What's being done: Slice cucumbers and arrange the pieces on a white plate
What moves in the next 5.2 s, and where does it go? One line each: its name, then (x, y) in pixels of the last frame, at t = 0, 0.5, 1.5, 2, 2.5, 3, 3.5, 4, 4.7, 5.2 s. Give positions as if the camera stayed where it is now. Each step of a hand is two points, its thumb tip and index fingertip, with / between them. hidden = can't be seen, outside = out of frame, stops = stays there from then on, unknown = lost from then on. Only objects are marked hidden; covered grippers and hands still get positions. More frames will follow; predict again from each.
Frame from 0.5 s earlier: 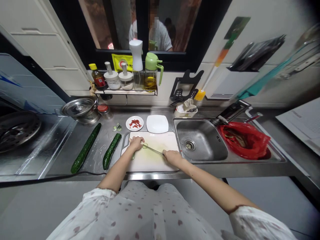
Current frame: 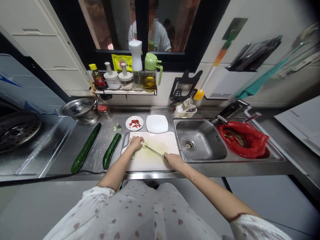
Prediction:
cleaver with black handle: (157, 153) (159, 155) (172, 146) (172, 145) (172, 145) (172, 145) (172, 145) (170, 145) (170, 144) (171, 146)
white square plate: (157, 123) (157, 123) (157, 123) (155, 129) (154, 135) (151, 142) (152, 146) stops
right hand: (166, 158)/(166, 158) (168, 165)/(169, 163) (173, 153)/(178, 149) (173, 153)/(178, 147) (173, 153)/(178, 147) (173, 153)/(178, 147) (172, 153)/(178, 147) (172, 153)/(177, 147) (167, 152)/(170, 149) (162, 156)/(165, 148)

